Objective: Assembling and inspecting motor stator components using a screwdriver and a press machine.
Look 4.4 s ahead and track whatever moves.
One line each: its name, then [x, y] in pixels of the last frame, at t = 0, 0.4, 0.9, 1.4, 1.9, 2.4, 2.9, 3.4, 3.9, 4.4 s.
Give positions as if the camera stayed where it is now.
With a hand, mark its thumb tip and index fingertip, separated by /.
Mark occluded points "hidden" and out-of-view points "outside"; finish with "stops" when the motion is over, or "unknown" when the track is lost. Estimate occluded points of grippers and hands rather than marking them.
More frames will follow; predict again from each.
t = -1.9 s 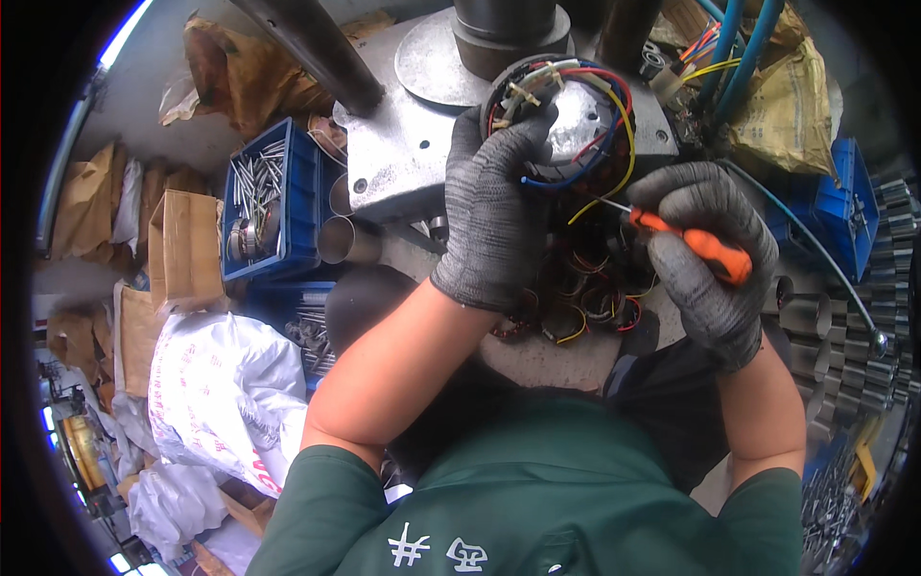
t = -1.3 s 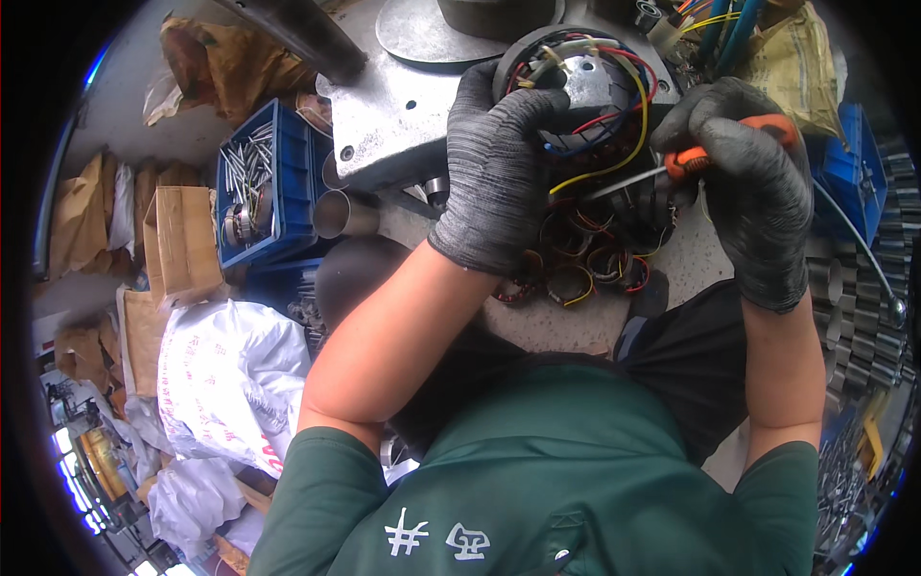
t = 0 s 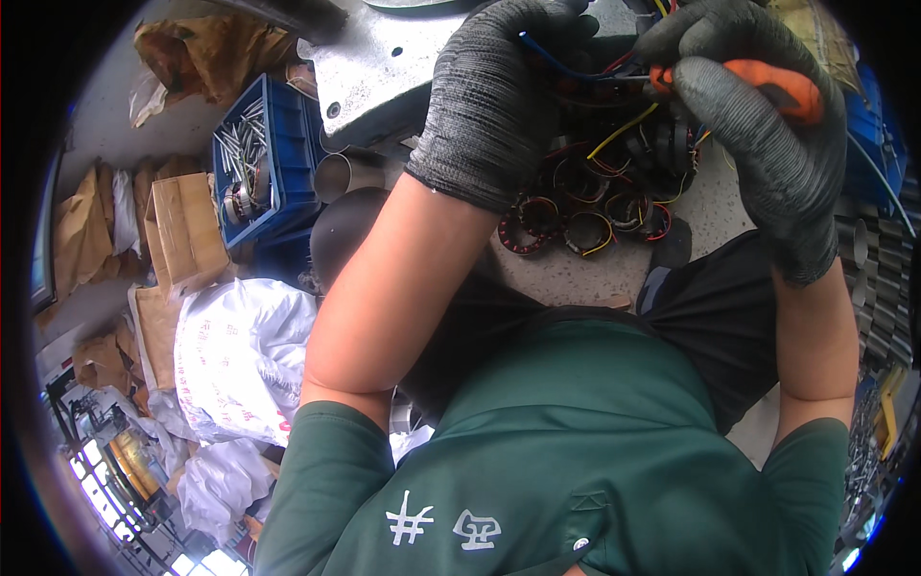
motor stator with colored wires: [597, 36] [591, 30] [588, 11] outside [642, 27] [593, 17] outside outside outside outside
orange-handled screwdriver: [712, 79] [728, 83] [728, 86] [722, 89] [770, 68] [827, 82] [780, 95] [756, 86] [753, 104] [775, 96]
left hand: [556, 10]/[578, 1] [554, 5]/outside [558, 11]/outside outside [620, 42]/[585, 13] [601, 59]/[605, 48] [575, 31]/[593, 21] [604, 34]/outside [602, 25]/outside outside
right hand: [682, 78]/[681, 51] [760, 98]/[718, 42] [745, 103]/[708, 47] [716, 72]/[692, 68] [739, 72]/[712, 51] [843, 104]/[827, 69] [782, 120]/[781, 71] [741, 106]/[749, 73] [749, 129]/[749, 91] [766, 150]/[799, 113]

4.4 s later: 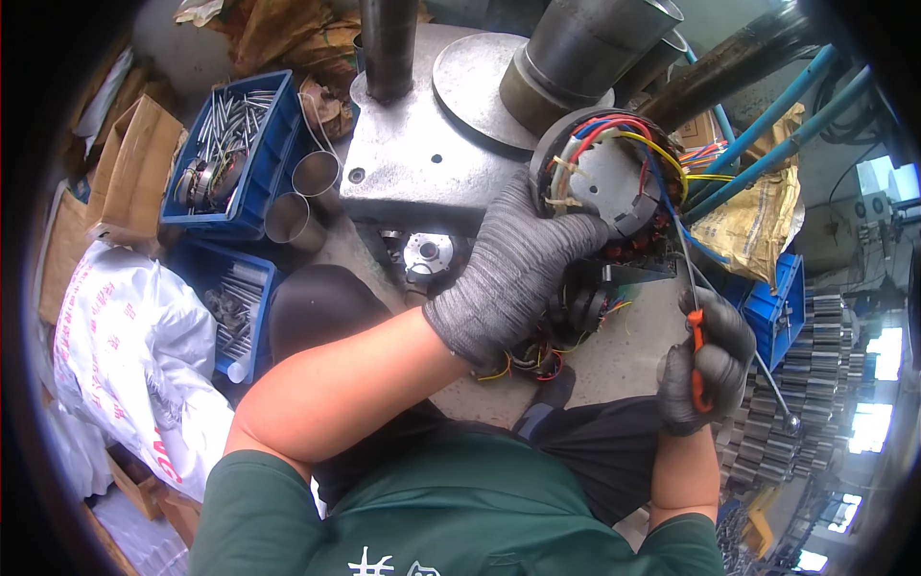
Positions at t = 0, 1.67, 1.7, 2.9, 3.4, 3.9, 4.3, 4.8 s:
motor stator with colored wires: [607, 177] [637, 229] [633, 228] [607, 224] [608, 234] stops
orange-handled screwdriver: [696, 328] [700, 351] [699, 349] [723, 334] [739, 326] [713, 347] [715, 335] [708, 322]
left hand: [608, 228]/[594, 194] [609, 264]/[591, 201] [609, 265]/[591, 202] [587, 251]/[580, 227] [587, 261]/[579, 235] [587, 266]/[582, 232] [591, 263]/[585, 221] [589, 259]/[587, 221]
right hand: [676, 354]/[707, 344] [680, 349]/[698, 347] [682, 347]/[700, 343] [713, 331]/[729, 322] [751, 337]/[747, 319] [697, 337]/[710, 329] [701, 324]/[720, 320] [690, 312]/[712, 308]

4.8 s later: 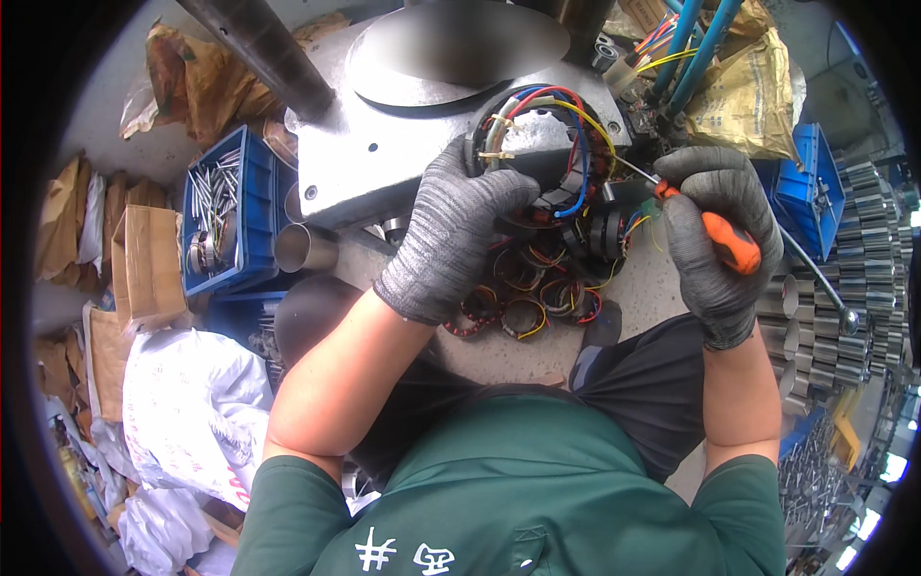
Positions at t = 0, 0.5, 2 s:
left hand: [526, 183]/[522, 145] [525, 185]/[517, 166] [505, 181]/[518, 150]

